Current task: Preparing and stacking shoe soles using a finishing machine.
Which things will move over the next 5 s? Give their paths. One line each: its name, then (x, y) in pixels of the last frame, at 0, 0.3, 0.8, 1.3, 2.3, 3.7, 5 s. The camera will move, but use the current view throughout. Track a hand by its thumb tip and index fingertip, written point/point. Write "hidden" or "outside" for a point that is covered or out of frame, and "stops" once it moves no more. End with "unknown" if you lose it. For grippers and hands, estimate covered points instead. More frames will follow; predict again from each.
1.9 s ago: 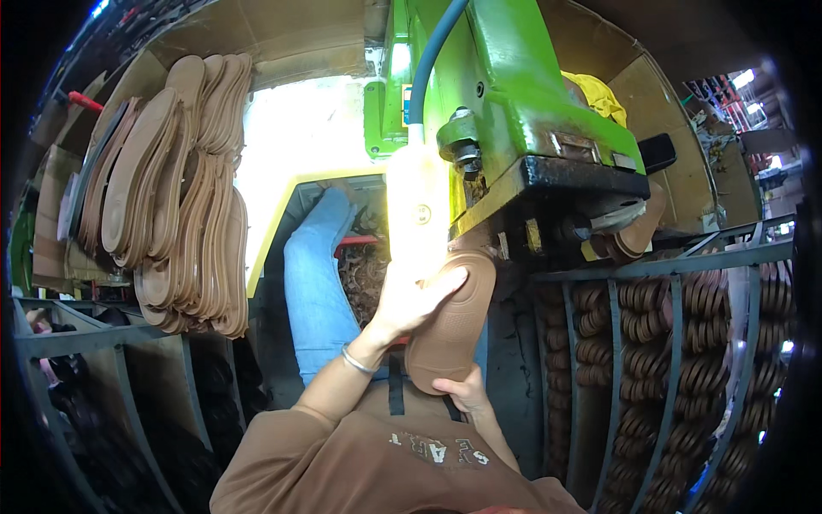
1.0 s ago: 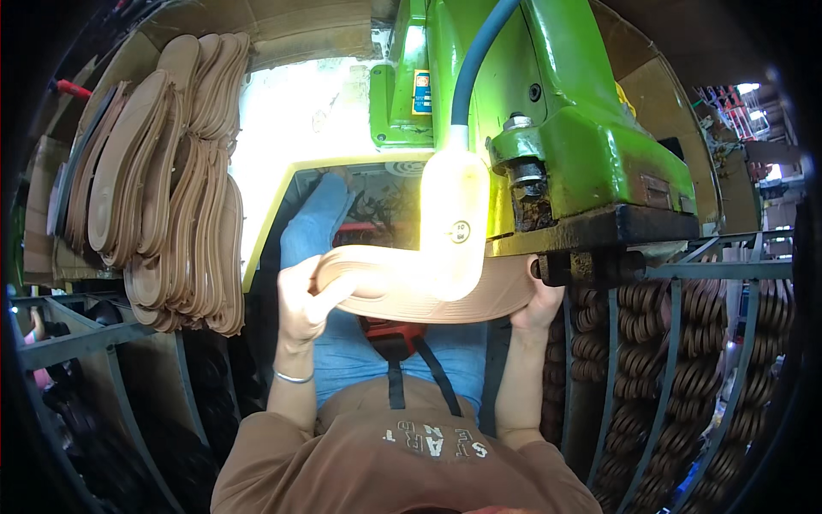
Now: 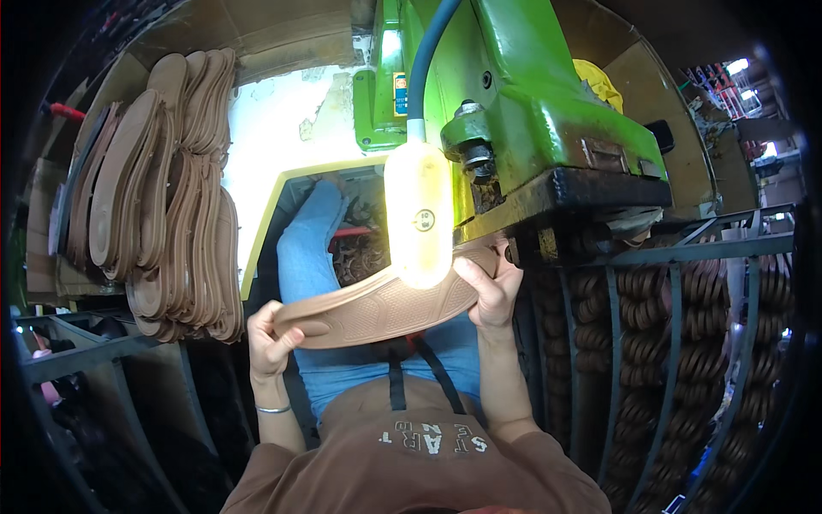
brown shoe sole: (388, 303) (406, 304) (410, 315) (460, 321) (493, 284) (405, 294) (465, 286)
left hand: (301, 331)/(296, 315) (393, 309)/(388, 291) (408, 311)/(397, 301) (439, 286)/(435, 274) (430, 286)/(426, 256) (316, 285)/(311, 270) (383, 271)/(373, 264)
right hand: (462, 260)/(469, 234) (451, 264)/(462, 234) (452, 258)/(453, 246) (460, 380)/(459, 363) (573, 290)/(567, 275) (494, 262)/(490, 249) (558, 269)/(550, 258)

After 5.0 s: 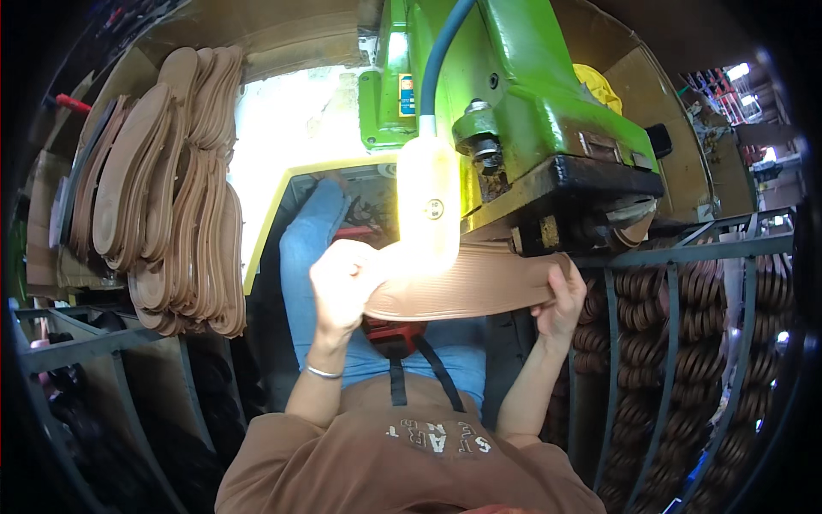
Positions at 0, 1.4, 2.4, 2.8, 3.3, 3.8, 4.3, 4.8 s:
brown shoe sole: (465, 284) (635, 193) hidden hidden hidden hidden hidden hidden
brown shoe sole: (127, 164) (116, 159) (383, 301) (457, 312) (491, 295) (412, 286) (427, 306) (418, 310)
left hand: (386, 266)/(376, 258) (121, 212)/(103, 215) (357, 348)/(342, 313) (486, 283)/(483, 266) (452, 272)/(449, 262) (341, 280)/(341, 262) (417, 317)/(416, 286) (419, 276)/(417, 263)
right hand: (556, 265)/(549, 255) (607, 200)/(608, 196) (461, 291)/(449, 271) (438, 364)/(441, 334) (539, 329)/(549, 303) (510, 281)/(513, 248) (466, 259)/(475, 235) (451, 260)/(455, 237)

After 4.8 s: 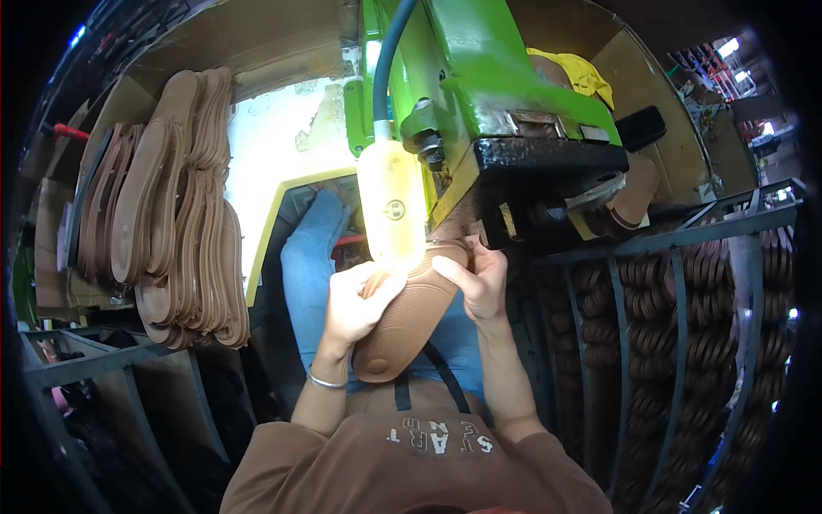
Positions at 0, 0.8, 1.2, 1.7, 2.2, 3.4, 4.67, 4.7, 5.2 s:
brown shoe sole: (411, 312) (490, 290) (411, 277) (382, 290) (390, 285) (381, 294) (449, 283) (436, 282) (391, 297)
left hand: (410, 279)/(408, 267) (442, 285)/(437, 259) (358, 268)/(358, 246) (351, 304)/(337, 288) (370, 260)/(354, 248) (363, 295)/(321, 278) (376, 270)/(368, 247) (361, 268)/(355, 245) (348, 347)/(338, 339)
right hand: (441, 261)/(444, 238) (569, 297)/(570, 286) (517, 238)/(518, 224) (471, 254)/(475, 240) (501, 241)/(499, 227) (448, 260)/(446, 244) (535, 264)/(543, 253) (524, 261)/(532, 249) (415, 259)/(440, 219)

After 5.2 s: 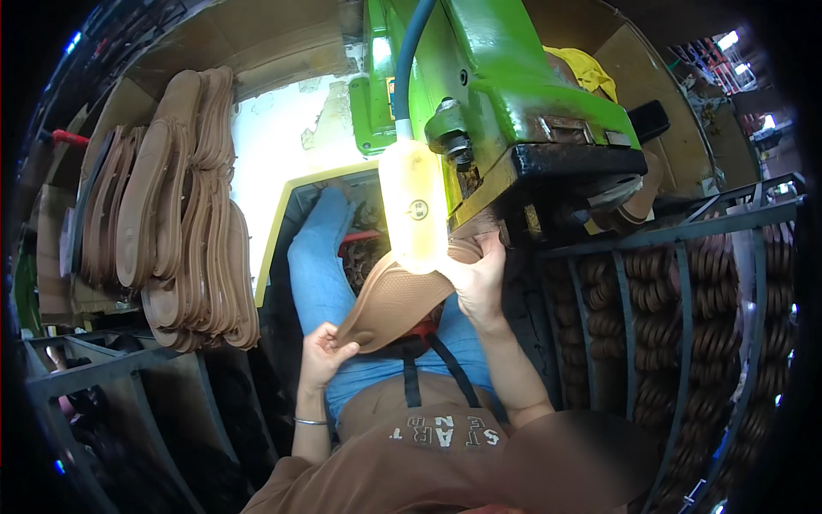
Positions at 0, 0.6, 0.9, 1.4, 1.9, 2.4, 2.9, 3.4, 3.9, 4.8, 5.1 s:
brown shoe sole: (405, 296) (630, 267) (659, 220) (680, 194) (645, 185) stops
brown shoe sole: (141, 199) (141, 199) (122, 211) (125, 225) (450, 325) (462, 309) (511, 280) (440, 271) (434, 275) (430, 285) (423, 308)
left hand: (358, 345)/(348, 337) (191, 268)/(164, 264) (129, 261)/(109, 262) (103, 308)/(89, 295) (422, 328)/(421, 283) (473, 260)/(466, 262) (452, 273)/(449, 263) (380, 281)/(374, 262) (364, 274)/(356, 253) (425, 280)/(413, 262) (405, 315)/(397, 308)
right hand: (426, 257)/(450, 216) (606, 285)/(614, 273) (636, 245)/(641, 233) (626, 216)/(650, 215) (476, 360)/(470, 340) (455, 362)/(456, 340) (584, 263)/(584, 246) (539, 240)/(539, 224) (530, 239)/(538, 223) (501, 242)/(508, 229) (450, 258)/(457, 238)

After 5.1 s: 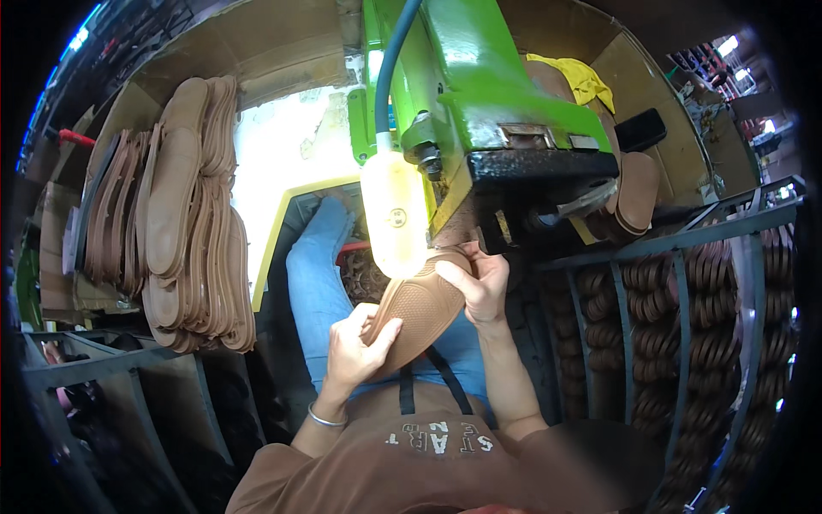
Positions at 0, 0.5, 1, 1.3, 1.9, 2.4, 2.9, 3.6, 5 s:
brown shoe sole: (415, 315) (463, 321) (484, 308) (486, 318) (488, 320) (491, 319) (484, 292) (398, 308) (636, 187)
left hand: (398, 322)/(390, 315) (446, 277)/(442, 266) (447, 284)/(442, 260) (445, 276)/(444, 267) (447, 274)/(446, 271) (448, 272)/(447, 276) (416, 289)/(413, 268) (345, 348)/(336, 340) (145, 241)/(137, 240)
right hand: (442, 266)/(449, 247) (457, 382)/(456, 362) (510, 349)/(513, 334) (480, 386)/(479, 369) (492, 386)/(492, 360) (505, 379)/(506, 351) (566, 277)/(565, 261) (437, 268)/(437, 245) (550, 256)/(554, 241)

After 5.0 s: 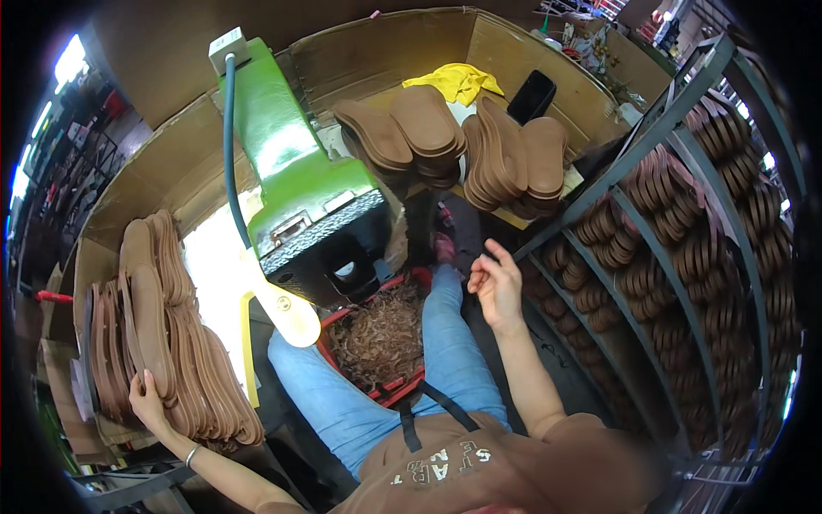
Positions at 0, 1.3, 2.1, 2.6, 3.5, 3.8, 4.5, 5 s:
brown shoe sole: (150, 328) (291, 365) (534, 154) (542, 152) (592, 401) (604, 411) hidden hidden
double stack of brown shoe soles: (516, 162) (516, 162) (516, 162) (547, 160) (605, 401) (619, 400) (625, 358) hidden
left hand: (145, 370)/(138, 371) (230, 402)/(223, 390) (436, 194)/(451, 193) (480, 141)/(493, 149) (559, 382)/(556, 364) (594, 379)/(587, 369) (607, 348)/(607, 341) (493, 266)/(485, 266)
right hand: (485, 258)/(487, 242) (416, 362)/(393, 353) (578, 169)/(563, 174) (564, 156)/(540, 157) (597, 423)/(591, 408) (605, 426)/(595, 421) (629, 366)/(623, 363) (575, 344)/(567, 346)

